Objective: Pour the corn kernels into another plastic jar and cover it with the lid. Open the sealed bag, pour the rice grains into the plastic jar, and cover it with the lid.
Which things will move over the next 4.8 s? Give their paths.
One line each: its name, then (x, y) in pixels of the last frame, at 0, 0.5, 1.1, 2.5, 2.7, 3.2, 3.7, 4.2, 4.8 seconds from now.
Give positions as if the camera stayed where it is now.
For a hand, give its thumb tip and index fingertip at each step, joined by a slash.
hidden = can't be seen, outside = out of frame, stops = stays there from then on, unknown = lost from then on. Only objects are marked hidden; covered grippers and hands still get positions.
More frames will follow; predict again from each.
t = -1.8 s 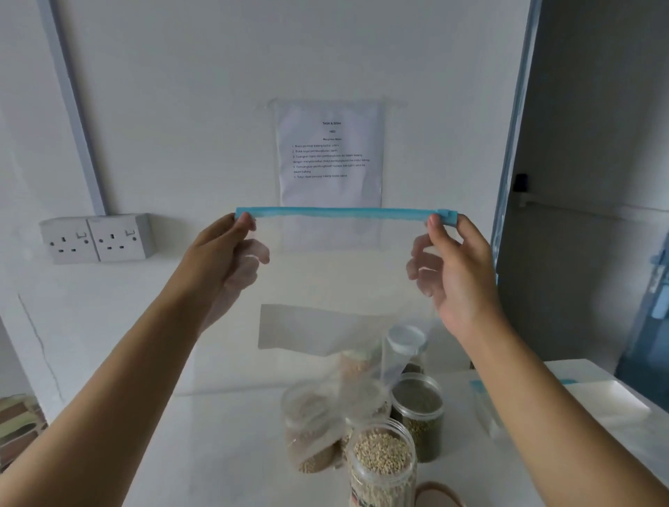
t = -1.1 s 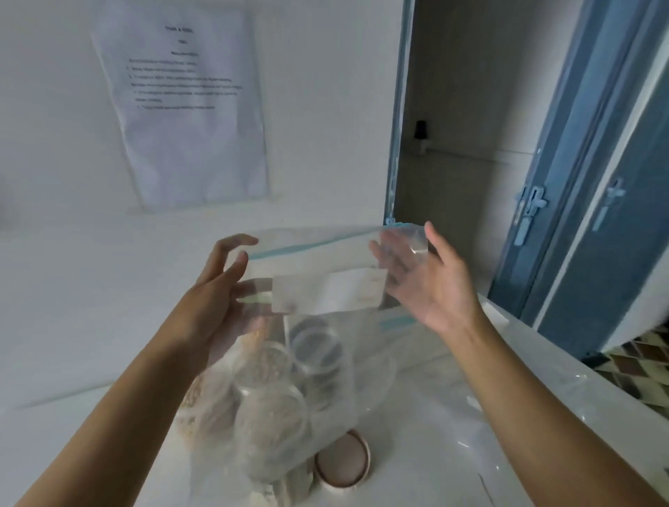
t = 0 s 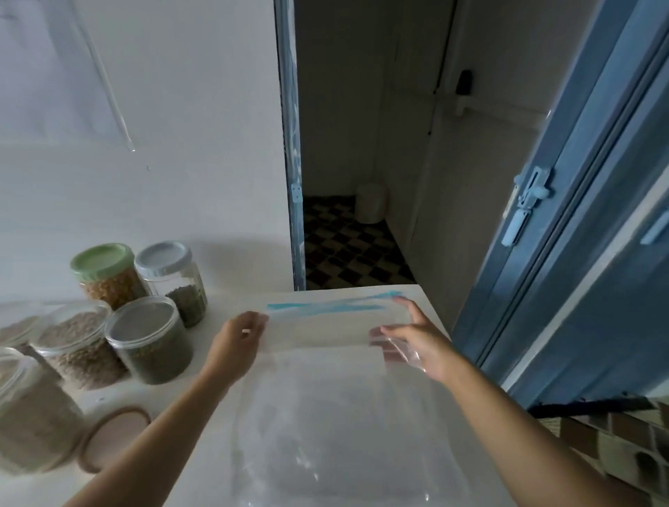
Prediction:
clear zip bag with blue seal: (340, 402) (347, 403) (332, 398) (339, 415) (339, 415) (339, 418) (332, 418) (333, 408) (333, 408)
long white tray: (324, 332) (323, 335) (311, 270) (334, 336) stops
left hand: (262, 322)/(269, 323) (268, 360)/(271, 349) (240, 297)/(239, 297) (299, 351)/(302, 347) (325, 388)/(320, 380) (311, 461)/(315, 391) (314, 458)/(310, 390) (298, 431)/(303, 396) (150, 395)/(157, 388)
right hand: (381, 334)/(387, 300) (385, 315)/(390, 301) (370, 325)/(391, 291) (403, 336)/(400, 326) (356, 360)/(364, 353) (337, 425)/(347, 376) (333, 435)/(341, 377) (353, 409)/(357, 388) (213, 424)/(218, 414)

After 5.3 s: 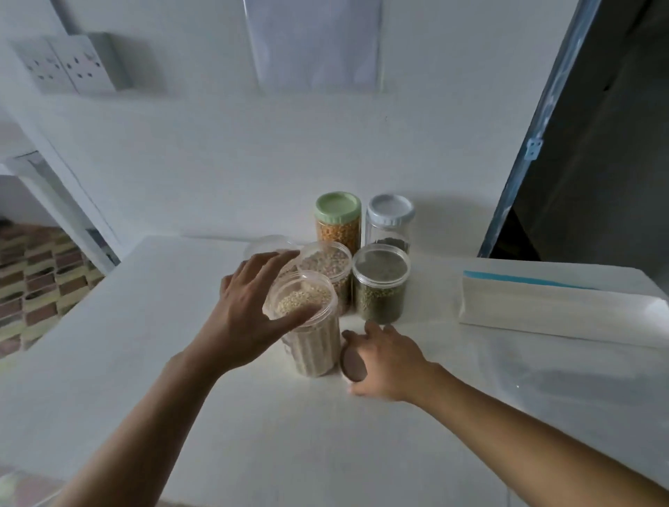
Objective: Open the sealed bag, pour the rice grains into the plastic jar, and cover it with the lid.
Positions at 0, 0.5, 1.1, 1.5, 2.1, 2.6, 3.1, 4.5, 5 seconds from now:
pink jar lid: (358, 363) (326, 259) (279, 292) (279, 292) (283, 292) (286, 297) (290, 293) (278, 183) (282, 201)
clear plastic jar of rice grains: (308, 329) (310, 330) (311, 337) (314, 337) (316, 335) (313, 337) (303, 333) (282, 215) (285, 227)
left hand: (314, 310)/(300, 258) (304, 324)/(302, 274) (309, 332)/(302, 277) (315, 330)/(313, 290) (316, 337)/(314, 285) (315, 336)/(309, 287) (262, 293)/(292, 276) (261, 177)/(287, 186) (262, 192)/(283, 206)
right hand: (349, 390)/(345, 335) (332, 250)/(345, 227) (282, 325)/(288, 285) (256, 301)/(300, 259) (260, 302)/(282, 265) (266, 307)/(274, 276) (286, 311)/(305, 274) (261, 203)/(285, 184) (284, 187)/(307, 175)

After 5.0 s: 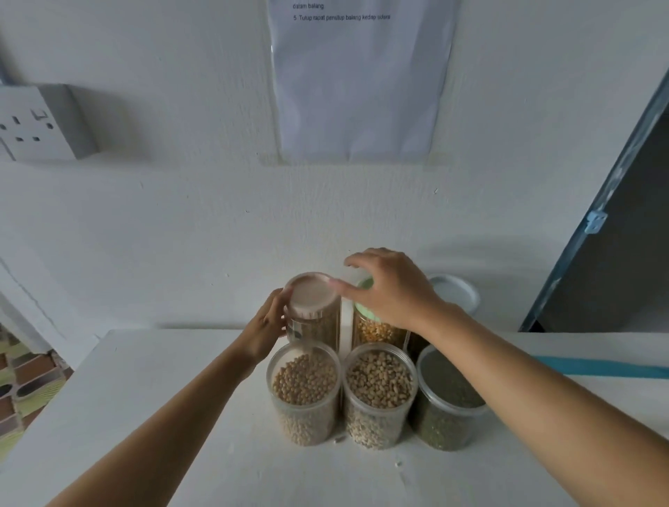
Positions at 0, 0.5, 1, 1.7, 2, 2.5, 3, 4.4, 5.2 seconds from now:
clear zip bag with blue seal: (632, 413) (632, 413) (632, 413) (632, 413) (632, 413) (632, 413) (632, 413) (632, 413) outside
long white tray: (659, 412) (659, 412) (659, 412) (659, 412) (659, 412) (659, 412) (624, 400) (428, 460) (382, 439)
left hand: (288, 286)/(307, 295) (291, 288)/(313, 301) (299, 294)/(321, 297) (301, 305)/(298, 286) (365, 329)/(373, 339) (637, 476)/(650, 458) (624, 451)/(613, 434) outside outside
right hand: (328, 286)/(344, 260) (435, 297)/(439, 277) (430, 305)/(430, 290) (441, 318)/(441, 296) (470, 347)/(472, 341) outside outside outside/(654, 479) outside

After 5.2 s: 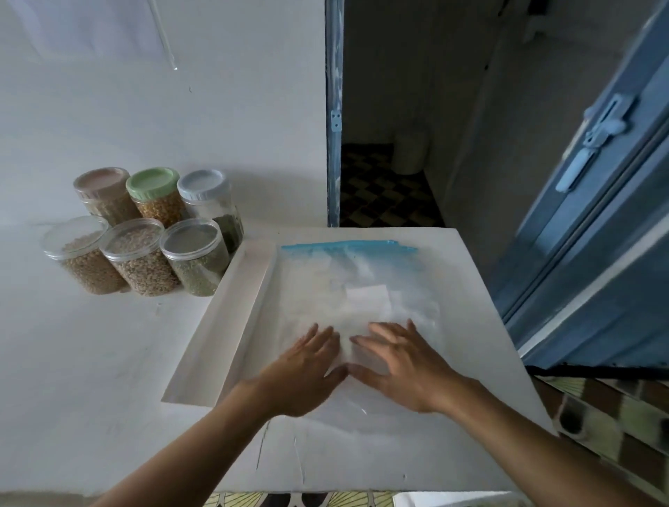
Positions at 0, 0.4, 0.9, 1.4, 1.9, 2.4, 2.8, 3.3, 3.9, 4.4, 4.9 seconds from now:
clear zip bag with blue seal: (355, 329) (358, 337) (356, 338) (363, 343) (364, 335) (352, 336) (355, 343) (352, 343) (352, 344) (354, 347) (357, 347)
left hand: (354, 367)/(339, 327) (361, 397)/(342, 333) (342, 346)/(341, 339) (350, 278)/(342, 253) (346, 259)/(343, 235) (339, 261)/(343, 250) (340, 276)/(339, 266) (332, 269)/(346, 266) (321, 286)/(336, 274) (346, 268)/(346, 267) (345, 264)/(347, 264)
right hand: (348, 365)/(350, 335) (363, 398)/(364, 342) (368, 373)/(373, 358) (348, 318)/(349, 281) (351, 287)/(360, 289) (378, 266)/(380, 251) (387, 282)/(383, 277) (387, 288)/(387, 279) (388, 284)/(384, 268) (395, 284)/(382, 272) (407, 287)/(395, 276)

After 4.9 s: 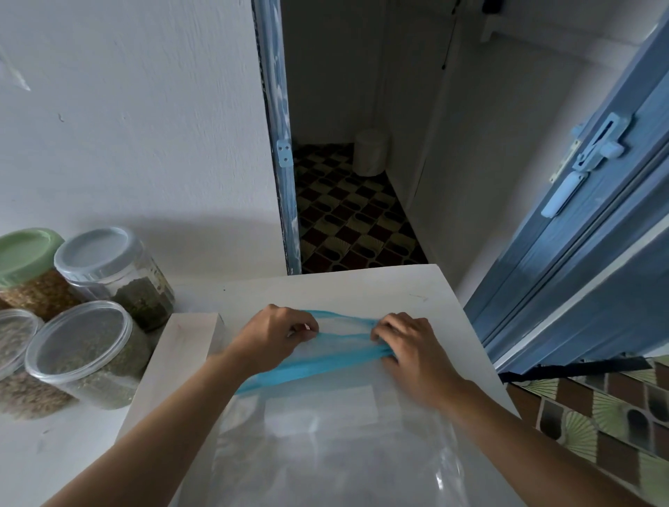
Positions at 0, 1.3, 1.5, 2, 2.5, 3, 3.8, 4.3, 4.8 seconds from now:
clear zip bag with blue seal: (334, 439) (346, 425) (350, 422) (345, 420) (335, 422) (329, 425) (335, 425) (331, 426) (344, 483)
left hand: (311, 333)/(314, 334) (366, 306)/(366, 299) (370, 306)/(369, 303) (340, 301)/(337, 305) (263, 306)/(268, 312) (301, 311)/(301, 312) (292, 336)/(295, 325) (297, 331)/(301, 313) (276, 410)/(271, 389)
right hand: (390, 356)/(375, 344) (379, 348)/(372, 333) (384, 342)/(373, 325) (390, 342)/(379, 324) (394, 338)/(384, 327) (386, 333)/(372, 324) (389, 343)/(372, 326) (355, 330)/(360, 301) (379, 326)/(400, 302)

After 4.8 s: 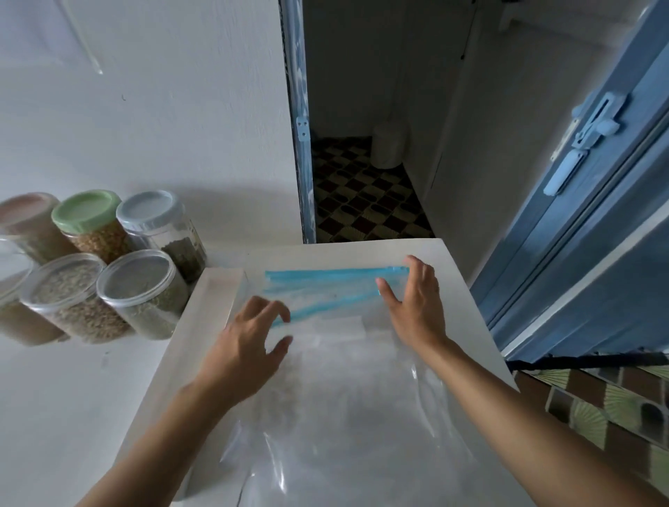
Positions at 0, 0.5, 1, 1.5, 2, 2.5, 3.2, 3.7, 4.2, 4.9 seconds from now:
clear zip bag with blue seal: (345, 397) (364, 436) (364, 436) (355, 414) (353, 408) (351, 396) (350, 361) (357, 357) (363, 345) (360, 350)
left hand: (291, 342)/(287, 323) (336, 473)/(334, 406) outside/(336, 449) (308, 488)/(349, 443) (310, 377)/(281, 335) (308, 337)/(288, 302) (313, 288)/(311, 287) (325, 312)/(327, 287) (320, 274)/(318, 263) (308, 290)/(287, 256)
right hand: (381, 281)/(402, 262) (410, 417)/(403, 347) (391, 473)/(377, 403) (395, 484)/(382, 431) (406, 363)/(407, 343) (394, 323)/(408, 319) (370, 323)/(372, 291) (379, 309)/(383, 303) (397, 275)/(396, 274) (400, 279)/(415, 258)

